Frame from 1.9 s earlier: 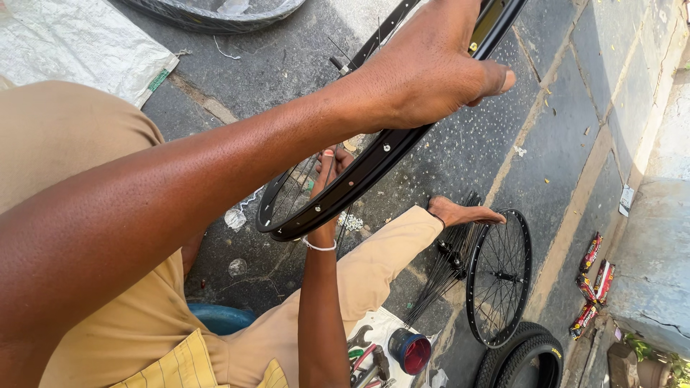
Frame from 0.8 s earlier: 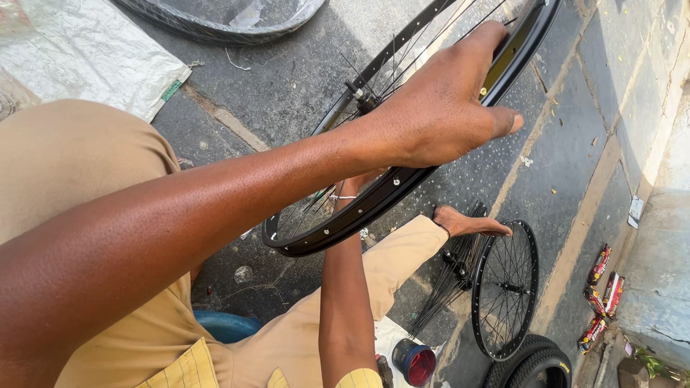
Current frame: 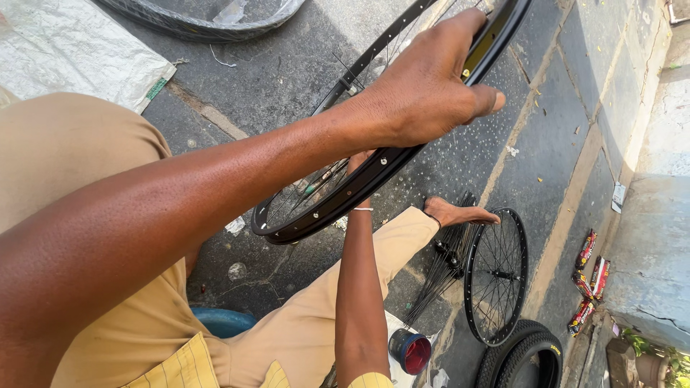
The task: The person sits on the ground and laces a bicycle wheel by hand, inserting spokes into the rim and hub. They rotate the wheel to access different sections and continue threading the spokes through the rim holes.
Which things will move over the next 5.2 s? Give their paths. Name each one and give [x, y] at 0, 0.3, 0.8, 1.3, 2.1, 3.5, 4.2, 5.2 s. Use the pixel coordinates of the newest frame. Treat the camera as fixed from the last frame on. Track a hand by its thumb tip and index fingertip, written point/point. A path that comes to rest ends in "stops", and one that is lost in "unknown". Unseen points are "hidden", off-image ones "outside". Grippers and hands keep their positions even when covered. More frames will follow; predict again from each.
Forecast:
partly laced black bicycle wheel: [388, 108] [377, 108] [375, 112] [370, 141] [392, 129] [394, 139] [374, 145] [379, 160]
left hand: [494, 95]/[483, 39] [479, 78]/[469, 30] [476, 87]/[470, 43] [437, 121]/[424, 109] [427, 113]/[422, 71] [398, 200]/[399, 147] [399, 198]/[398, 150] [372, 232]/[368, 194]
right hand: [373, 136]/[366, 139] [345, 141]/[339, 144] [348, 147]/[349, 153] [328, 152]/[345, 152] [325, 141]/[327, 139] [279, 204]/[278, 204] [335, 166]/[339, 164] [520, 98]/[546, 68]

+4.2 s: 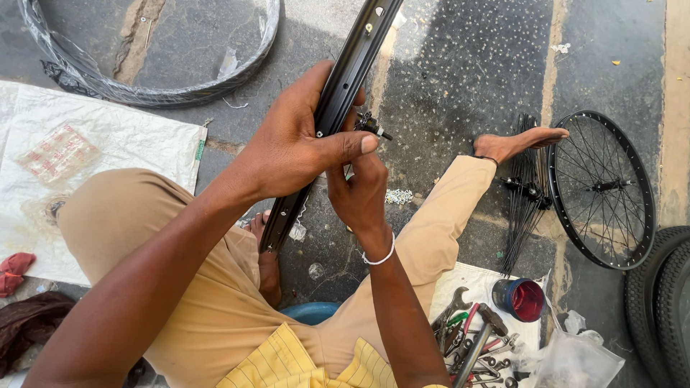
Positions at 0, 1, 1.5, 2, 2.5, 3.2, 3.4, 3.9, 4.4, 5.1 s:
partly laced black bicycle wheel: [332, 108] [358, 121] [364, 115] [357, 124] [357, 126] [366, 107] [364, 107] [361, 95] [357, 107] [345, 113]
left hand: [376, 142]/[360, 101] [374, 186]/[358, 154] [362, 192]/[354, 165] [352, 193]/[348, 161] [351, 203]/[342, 174] [345, 216]/[342, 168] [358, 205]/[350, 154] [379, 180]/[366, 140] [404, 170]/[385, 129] [412, 167]/[393, 126]
right hand: [334, 148]/[337, 145] outside outside outside [443, 2]/outside [409, 178]/[413, 178] [417, 216]/[422, 212] [409, 202]/[412, 210] [463, 110]/[453, 109] [397, 124]/[398, 90]

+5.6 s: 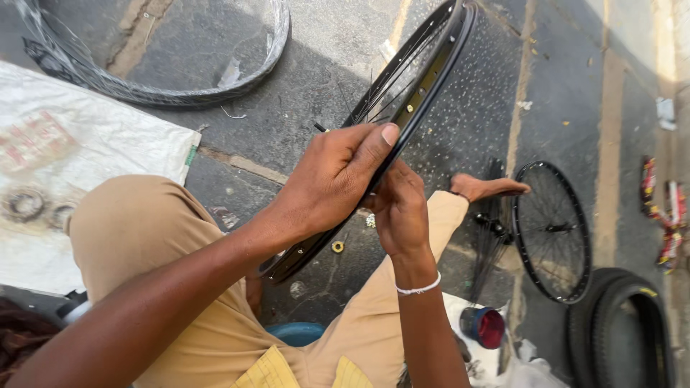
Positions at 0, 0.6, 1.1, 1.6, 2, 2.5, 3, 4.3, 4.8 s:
partly laced black bicycle wheel: [367, 145] [367, 152] [353, 142] [346, 140] [372, 155] [367, 155] [367, 157] [354, 146] [373, 121]
left hand: [394, 136]/[386, 151] [329, 120]/[331, 92] [302, 105]/[278, 120] [292, 108]/[267, 134] [320, 142]/[313, 110] [299, 146]/[298, 117] [301, 143]/[298, 119] [312, 212]/[310, 141] [347, 164]/[354, 109]
right hand: [391, 164]/[369, 154] [356, 119]/[314, 132] [314, 131]/[291, 135] [304, 137]/[285, 135] [318, 147]/[280, 147] [311, 147]/[276, 145] [325, 141]/[281, 149] [373, 169]/[371, 166] [385, 231]/[390, 228]

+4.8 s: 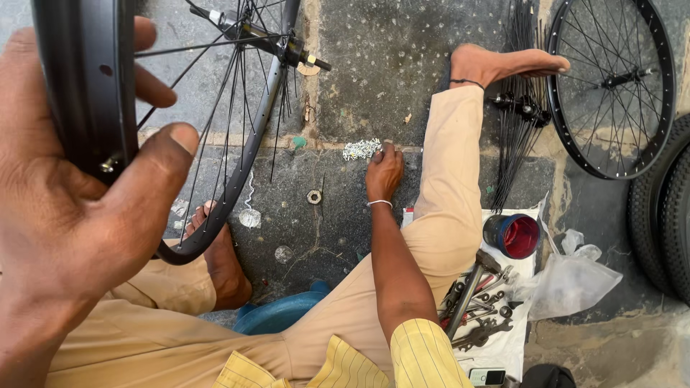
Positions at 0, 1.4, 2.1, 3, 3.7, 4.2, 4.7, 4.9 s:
partly laced black bicycle wheel: [189, 54] [174, 91] [93, 119] [166, 94] [165, 94] [171, 98] [217, 59] [216, 72]
left hand: [182, 152]/[124, 50] [303, 192]/[246, 128] outside outside outside outside [225, 147]/[189, 131] [245, 143]/[202, 105]
right hand: [380, 150]/[385, 144] [236, 146]/[174, 76] [117, 148]/[72, 93] [46, 161]/[26, 162] [64, 140]/[32, 146] [93, 131]/[44, 135] [278, 104]/[281, 95] [275, 128]/[264, 129]

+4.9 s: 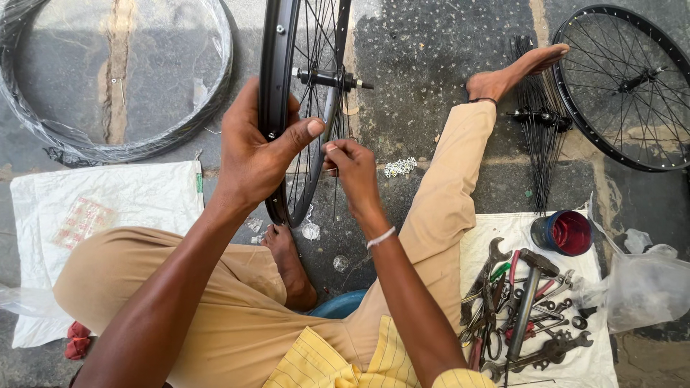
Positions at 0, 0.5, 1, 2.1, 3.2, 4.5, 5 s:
partly laced black bicycle wheel: [305, 81] [299, 85] [299, 83] [295, 79] [300, 58] [285, 76] [297, 69]
left hand: [321, 123]/[295, 105] [323, 137]/[294, 91] [324, 133]/[295, 89] [309, 137]/[280, 95] [354, 125]/[319, 92] [354, 112]/[325, 85] [332, 95]/[324, 102]
right hand: [331, 144]/[323, 148] [319, 130]/[331, 131] [330, 140]/[335, 157] [415, 185]/[421, 182] [377, 163]/[386, 159] [315, 91]/[313, 77] [316, 51]/[340, 64]

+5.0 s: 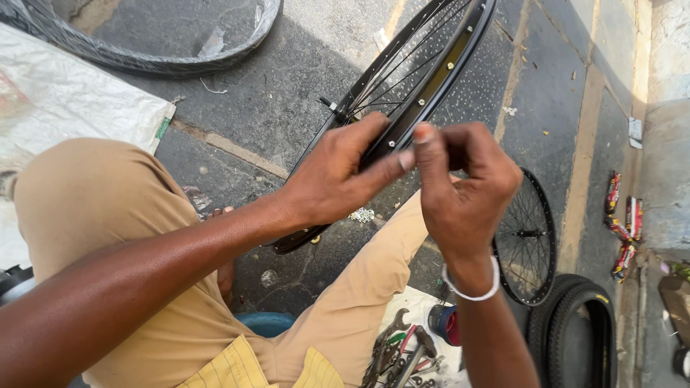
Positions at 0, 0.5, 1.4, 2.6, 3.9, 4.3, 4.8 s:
partly laced black bicycle wheel: [379, 119] [385, 128] [373, 130] [378, 134] [363, 140] [390, 128] [403, 130]
left hand: [399, 156]/[382, 154] [345, 122]/[353, 83] [312, 117]/[316, 86] [319, 124]/[324, 94] [388, 155]/[368, 139] [413, 175]/[402, 126] [414, 198]/[403, 145]
right hand: [423, 127]/[428, 143] [348, 143]/[336, 114] [320, 133]/[290, 126] [313, 151]/[307, 119] [389, 161]/[392, 156] [336, 216]/[343, 212] [337, 218]/[344, 214]

